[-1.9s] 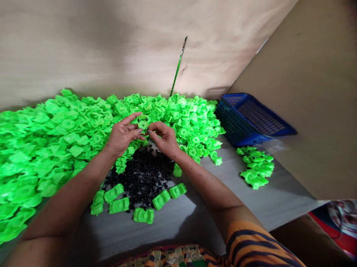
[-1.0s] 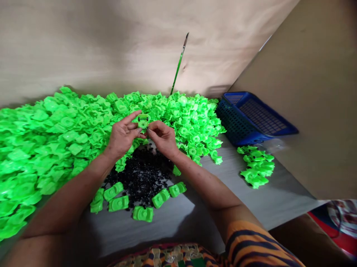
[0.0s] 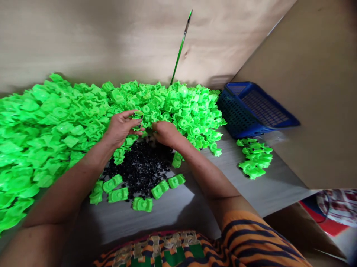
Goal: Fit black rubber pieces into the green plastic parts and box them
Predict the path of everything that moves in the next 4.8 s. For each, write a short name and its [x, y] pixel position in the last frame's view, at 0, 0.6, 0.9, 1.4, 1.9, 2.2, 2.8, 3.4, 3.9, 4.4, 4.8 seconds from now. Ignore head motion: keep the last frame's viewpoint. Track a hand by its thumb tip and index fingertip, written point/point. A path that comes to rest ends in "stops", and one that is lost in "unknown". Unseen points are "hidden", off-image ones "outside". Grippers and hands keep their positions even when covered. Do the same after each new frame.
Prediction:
green plastic car base: [137, 119] [139, 126] [140, 129] [140, 130] [133, 121] [135, 124] [135, 123] [138, 123] [136, 121] stops
green plastic car shell: hidden hidden hidden hidden hidden hidden [159, 122] [149, 124] [146, 121] stops
left hand: [143, 120]/[141, 113] [148, 128]/[146, 122] [148, 132]/[148, 127] [148, 131]/[148, 127] [142, 118]/[140, 109] [140, 122]/[140, 122] [141, 123]/[140, 109] [142, 125]/[143, 118] [140, 120]/[141, 112] stops
right hand: [155, 132]/[153, 131] [149, 139]/[146, 138] [148, 140]/[145, 139] [149, 140]/[145, 139] [157, 117]/[152, 110] [152, 130]/[151, 111] [152, 118]/[150, 119] [153, 120]/[148, 121] [145, 120]/[148, 119] [143, 120]/[148, 117] [142, 119]/[147, 116]

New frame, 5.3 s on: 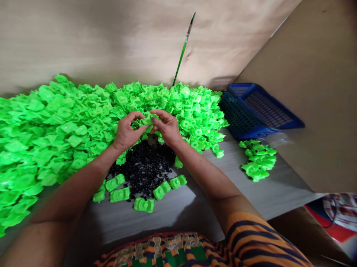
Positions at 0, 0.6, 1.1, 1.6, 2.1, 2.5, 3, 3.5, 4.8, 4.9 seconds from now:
left hand: [147, 124]/[144, 119] [151, 123]/[146, 121] [151, 124]/[147, 120] [153, 125]/[147, 121] [154, 128]/[148, 122] [152, 125]/[148, 120] [153, 127]/[147, 123] [153, 126]/[147, 123] [147, 123]/[146, 120] [147, 123]/[146, 119]
right hand: [149, 117]/[149, 113] [150, 118]/[151, 112] [150, 117]/[149, 111] [148, 117]/[148, 114] [150, 115]/[149, 112] [150, 114]/[149, 111] [150, 116]/[148, 114] [151, 118]/[148, 115] [155, 126]/[150, 119] [156, 126]/[150, 119]

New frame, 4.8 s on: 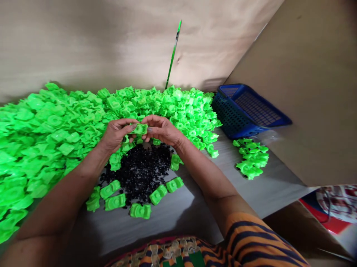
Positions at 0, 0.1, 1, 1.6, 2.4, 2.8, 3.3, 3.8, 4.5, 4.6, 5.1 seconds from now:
green plastic car base: [140, 130] [140, 130] [141, 125] [140, 130] [140, 133] [140, 130] [137, 124] [131, 122] [139, 124] stops
green plastic car shell: [141, 128] [141, 129] [147, 124] [141, 127] [141, 131] [141, 128] [138, 123] [122, 135] [127, 139] stops
left hand: [140, 127]/[138, 124] [140, 127]/[139, 123] [146, 130]/[141, 116] [143, 131]/[145, 125] [139, 134]/[145, 129] [140, 131]/[145, 126] [142, 129]/[140, 120] [132, 115]/[129, 111] [139, 125]/[140, 114] stops
right hand: [147, 130]/[142, 123] [148, 130]/[142, 123] [146, 125]/[142, 119] [147, 131]/[146, 125] [145, 132]/[145, 128] [145, 130]/[146, 125] [147, 119]/[147, 121] [147, 148]/[144, 150] [148, 151]/[146, 151] [149, 152]/[146, 153] [148, 131]/[157, 137]

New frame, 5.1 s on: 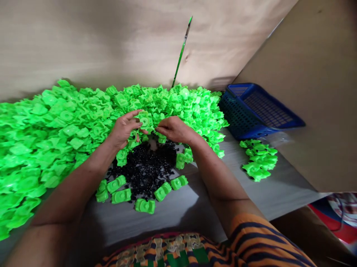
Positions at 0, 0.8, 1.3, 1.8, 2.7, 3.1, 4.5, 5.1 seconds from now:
small black wheel axle: [155, 130] [151, 121] [151, 121] [150, 120] [150, 118] [149, 118] [144, 116] [144, 115]
left hand: [144, 124]/[145, 111] [152, 128]/[149, 114] [151, 129]/[151, 116] [151, 120]/[150, 116] [149, 119]/[150, 113] [150, 119]/[150, 115] [143, 117]/[145, 112] [144, 119]/[146, 112]
right hand: [155, 129]/[163, 135] [151, 119]/[154, 127] [151, 120]/[152, 128] [150, 120]/[152, 128] [149, 117]/[152, 123] [147, 118]/[153, 123] [154, 140]/[152, 141] [154, 139]/[154, 140]

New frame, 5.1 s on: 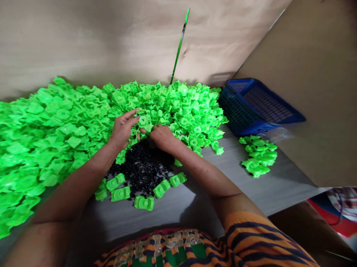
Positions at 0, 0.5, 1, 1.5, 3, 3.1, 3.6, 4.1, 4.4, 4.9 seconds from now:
left hand: [141, 117]/[144, 110] [140, 118]/[143, 109] [142, 119]/[145, 110] [144, 124]/[145, 110] [145, 121]/[141, 106] stops
right hand: [153, 136]/[153, 138] [151, 127]/[148, 130] [148, 125]/[149, 127] [149, 124]/[149, 125] [147, 122]/[150, 119] [146, 121]/[149, 119] [143, 121]/[149, 120] [143, 122]/[147, 116] [143, 121]/[145, 118] [144, 122]/[144, 118]

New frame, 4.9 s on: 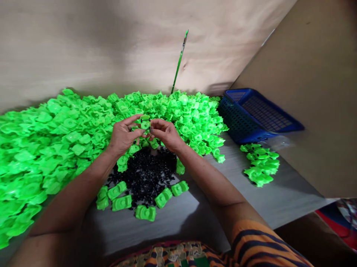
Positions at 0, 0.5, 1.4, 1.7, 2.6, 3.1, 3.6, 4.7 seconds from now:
left hand: [148, 129]/[145, 116] [147, 130]/[146, 116] [146, 129]/[143, 116] [146, 130]/[143, 117] [145, 129]/[142, 116] [147, 130]/[147, 123] [135, 128]/[140, 115] [143, 134]/[149, 124]
right hand: [146, 131]/[147, 126] [147, 128]/[147, 126] [149, 129]/[152, 132] [145, 130]/[150, 132] [143, 129]/[151, 134] [142, 130]/[148, 124] [147, 135]/[148, 129] [142, 136]/[143, 126]

